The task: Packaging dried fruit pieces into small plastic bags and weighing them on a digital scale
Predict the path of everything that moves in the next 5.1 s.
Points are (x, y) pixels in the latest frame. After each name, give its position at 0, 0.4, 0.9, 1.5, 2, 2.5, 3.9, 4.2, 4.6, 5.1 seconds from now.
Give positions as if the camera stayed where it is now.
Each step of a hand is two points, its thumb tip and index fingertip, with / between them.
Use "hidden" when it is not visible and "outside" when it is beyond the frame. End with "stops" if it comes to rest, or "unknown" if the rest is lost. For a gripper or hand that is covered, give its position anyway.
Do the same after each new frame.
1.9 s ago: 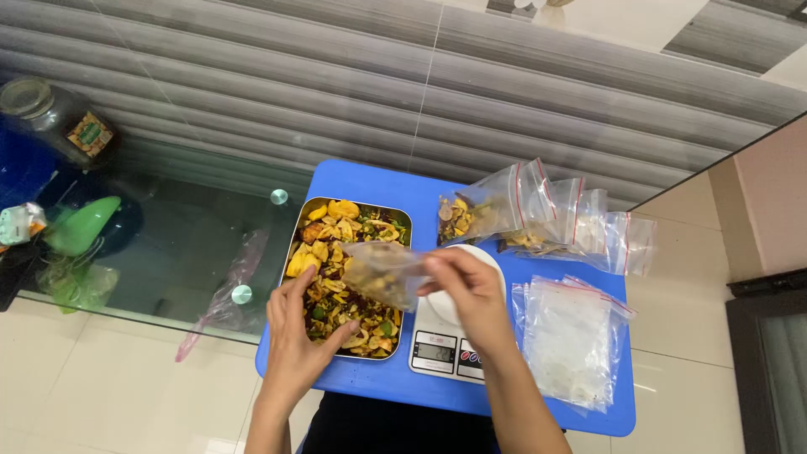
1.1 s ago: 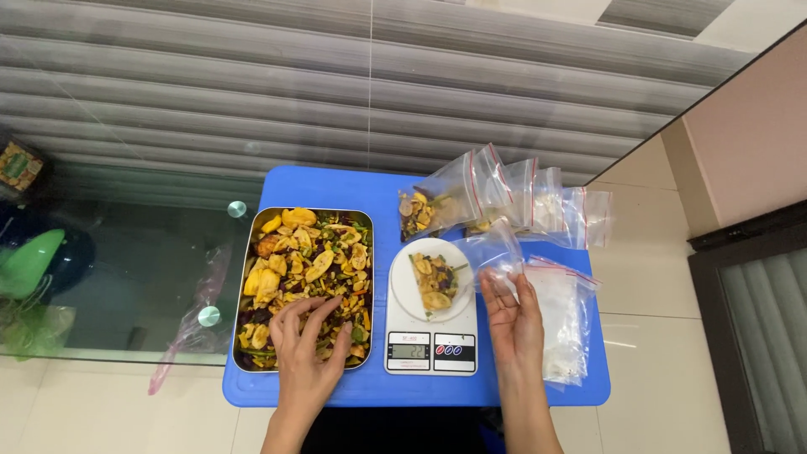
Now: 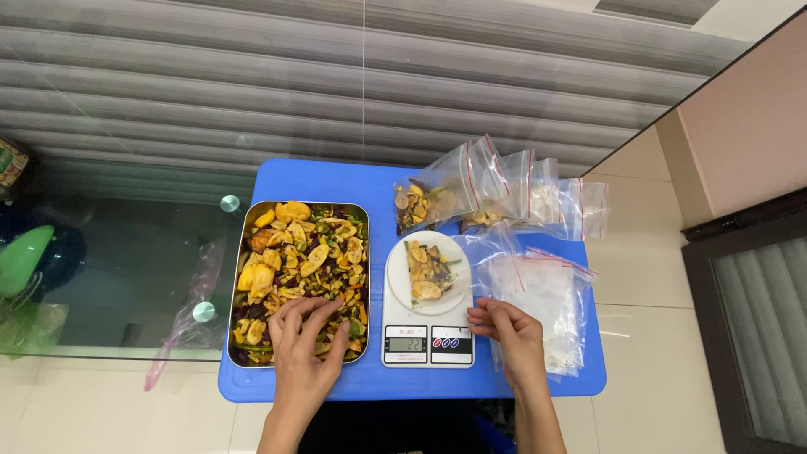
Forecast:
clear zip bag of dried fruit: (449, 265) (449, 265) (449, 265) (449, 265) (449, 265) (449, 265) (446, 272) (427, 218) (408, 188) (410, 185)
left hand: (346, 329)/(342, 302) (333, 327)/(338, 307) (282, 324)/(273, 297) (296, 318)/(295, 303) (321, 316)/(314, 313) (314, 323)/(310, 287) (335, 329)/(332, 306) (332, 332)/(329, 310) (331, 333)/(324, 312) (347, 328)/(346, 307)
right hand: (493, 307)/(479, 302) (434, 311)/(425, 301) (333, 343)/(303, 313) (335, 339)/(314, 307) (445, 292)/(440, 266) (525, 277)/(532, 257) (482, 280)/(487, 275) (458, 220)/(463, 214) (430, 184)/(432, 183) (529, 273)/(531, 259)

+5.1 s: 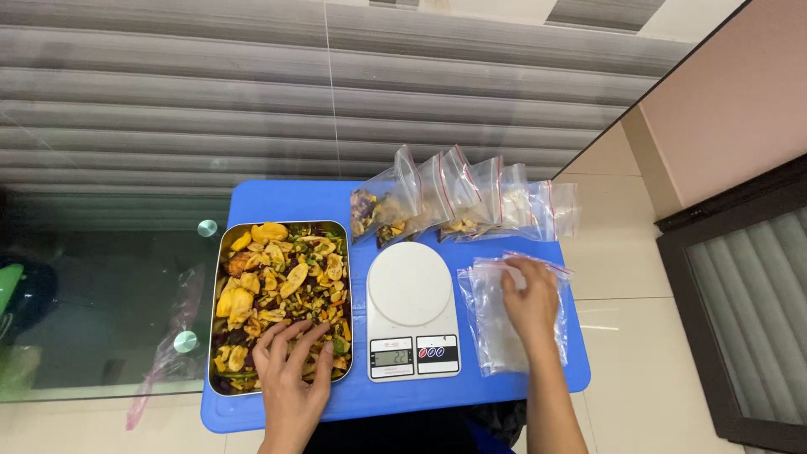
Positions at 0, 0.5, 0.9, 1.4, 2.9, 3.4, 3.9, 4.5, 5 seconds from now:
clear zip bag with red seal: hidden hidden (516, 313) (519, 314) (341, 314) (343, 315) (337, 326) (343, 308) (363, 301)
left hand: (330, 350)/(327, 328) (343, 354)/(340, 331) (343, 355)/(341, 333) (343, 356)/(340, 333) (352, 365)/(345, 337) (342, 362)/(345, 345) (344, 363)/(338, 345) (344, 355)/(340, 338) (380, 378)/(375, 372)
right hand: (507, 277)/(509, 264) (503, 284)/(503, 260) (510, 276)/(510, 270) (524, 278)/(522, 273) (351, 355)/(351, 330) (353, 353)/(350, 329) (358, 351)/(351, 319) (365, 365)/(354, 334) (363, 372)/(364, 295)

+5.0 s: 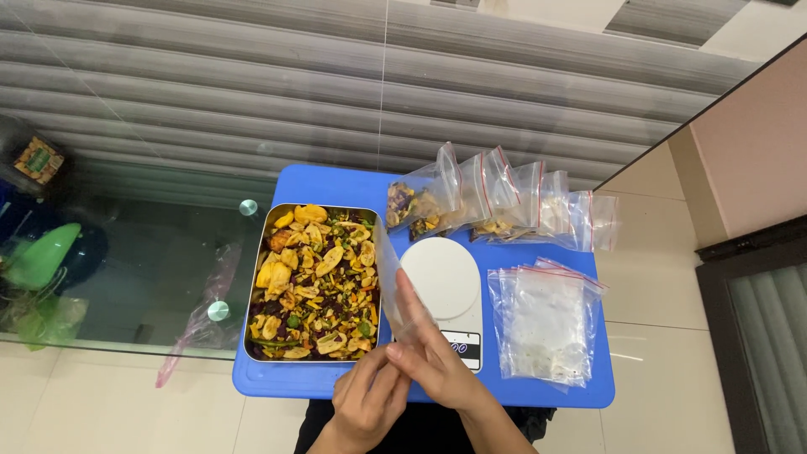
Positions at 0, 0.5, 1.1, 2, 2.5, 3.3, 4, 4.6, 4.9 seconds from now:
clear zip bag with red seal: (396, 285) (380, 289) (365, 323) (270, 335) (282, 329) (298, 321) (301, 321) (279, 331) (279, 329)
pinch of mixed dried fruit: hidden hidden hidden hidden (334, 320) (339, 300) (318, 330) hidden hidden
left hand: (404, 362)/(401, 355) (413, 367)/(379, 310) (380, 361)/(377, 295) (299, 358)/(229, 299) (303, 356)/(248, 295) (324, 348)/(282, 283) (341, 341)/(292, 282) (317, 362)/(255, 286) (314, 354)/(249, 287)
right hand: (392, 352)/(398, 279) (422, 341)/(402, 278) (385, 359)/(358, 353) (344, 329)/(336, 294) (340, 332)/(327, 294) (329, 320)/(321, 303) (340, 307)/(314, 290) (342, 350)/(312, 292) (344, 322)/(326, 296)

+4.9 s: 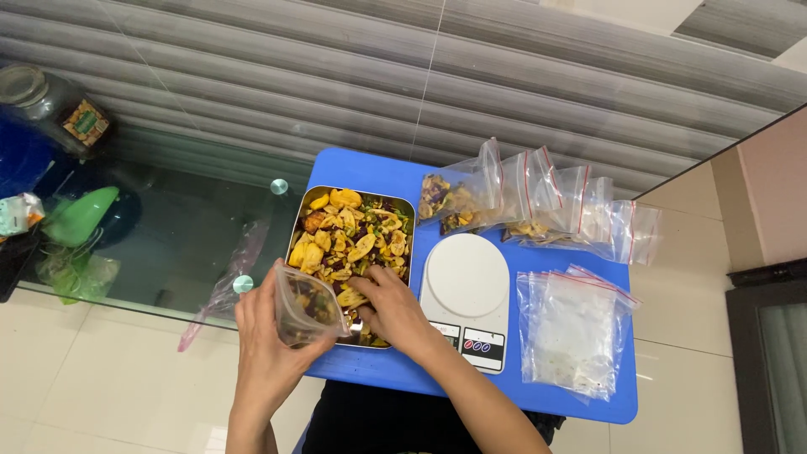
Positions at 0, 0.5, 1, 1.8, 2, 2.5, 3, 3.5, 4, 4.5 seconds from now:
clear zip bag with red seal: (306, 309) (319, 299) (326, 303) (329, 301) (328, 298) (289, 307) (293, 305) (310, 300) (322, 304) (322, 305)
pinch of yellow dried fruit slices: (354, 296) (375, 274) (370, 290) (345, 300) (342, 296) (296, 322) hidden hidden hidden hidden
pinch of mixed dried fruit: hidden hidden hidden hidden hidden hidden (358, 302) (367, 285) (362, 284) (353, 290)
left hand: (339, 337)/(281, 264) (338, 324)/(291, 260) (349, 326)/(317, 260) (357, 326)/(317, 260) (355, 327)/(309, 262) (330, 335)/(270, 265) (329, 332)/(276, 261) (329, 323)/(285, 263) (344, 330)/(316, 266) (350, 328)/(324, 267)
right hand: (367, 309)/(352, 281) (374, 292)/(371, 272) (376, 309)/(371, 298) (372, 278)/(351, 269) (374, 271)/(356, 260) (377, 336)/(355, 283) (370, 312)/(354, 283) (361, 300)/(363, 277) (358, 301)/(350, 277) (356, 308)/(345, 291)

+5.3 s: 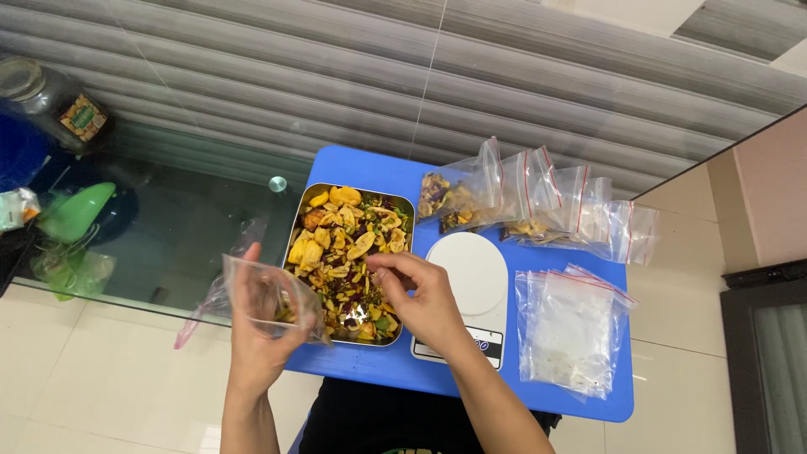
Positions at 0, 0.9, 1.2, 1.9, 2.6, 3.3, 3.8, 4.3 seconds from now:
clear zip bag with red seal: (275, 300) (387, 271) (480, 263) (490, 263) stops
pinch of small dried fruit bits: hidden hidden hidden hidden hidden (353, 287) (359, 285) (435, 271)
left hand: (319, 320)/(256, 241) (365, 315)/(294, 239) (349, 311)/(303, 259) (339, 313)/(311, 269) (324, 313)/(312, 282) (327, 313)/(321, 286) (328, 311)/(325, 288) (362, 298)/(359, 270)
right hand: (382, 275)/(366, 265) (411, 291)/(401, 283) (502, 278)/(491, 272) (501, 300)/(497, 309) (349, 308)/(331, 268) (357, 296)/(352, 275) (358, 294)/(354, 278) (440, 275)/(434, 257)

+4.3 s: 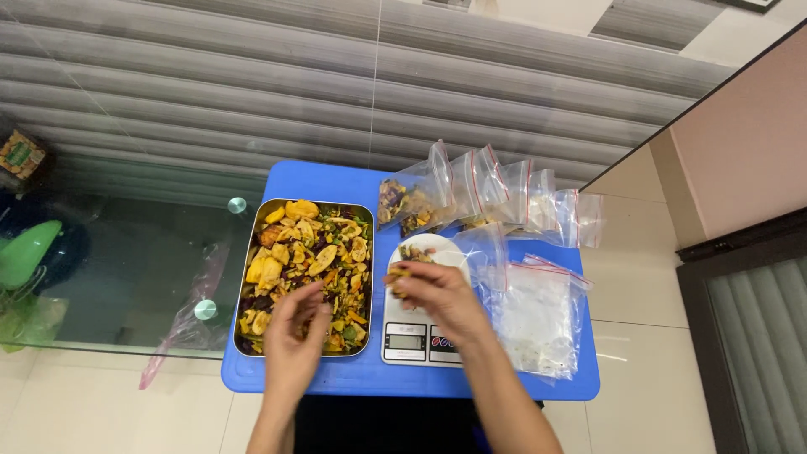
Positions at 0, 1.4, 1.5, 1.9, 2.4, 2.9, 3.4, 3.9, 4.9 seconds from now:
pinch of small dried fruit bits: (398, 279) (486, 261) (482, 258) (467, 259) hidden hidden hidden hidden hidden
left hand: (329, 314)/(323, 286) (454, 295)/(448, 233) (455, 298)/(449, 233) (455, 295)/(443, 230) (454, 293)/(443, 228) (437, 308)/(423, 233) (348, 324)/(332, 288) (345, 327)/(334, 295) (300, 312)/(300, 286)
right hand: (403, 282)/(397, 265) (485, 271)/(484, 255) (483, 269)/(479, 253) (471, 260)/(465, 253) (473, 263)/(472, 237) (496, 275)/(491, 250) (503, 268)/(505, 248) (509, 266)/(515, 249) (342, 334)/(319, 306)

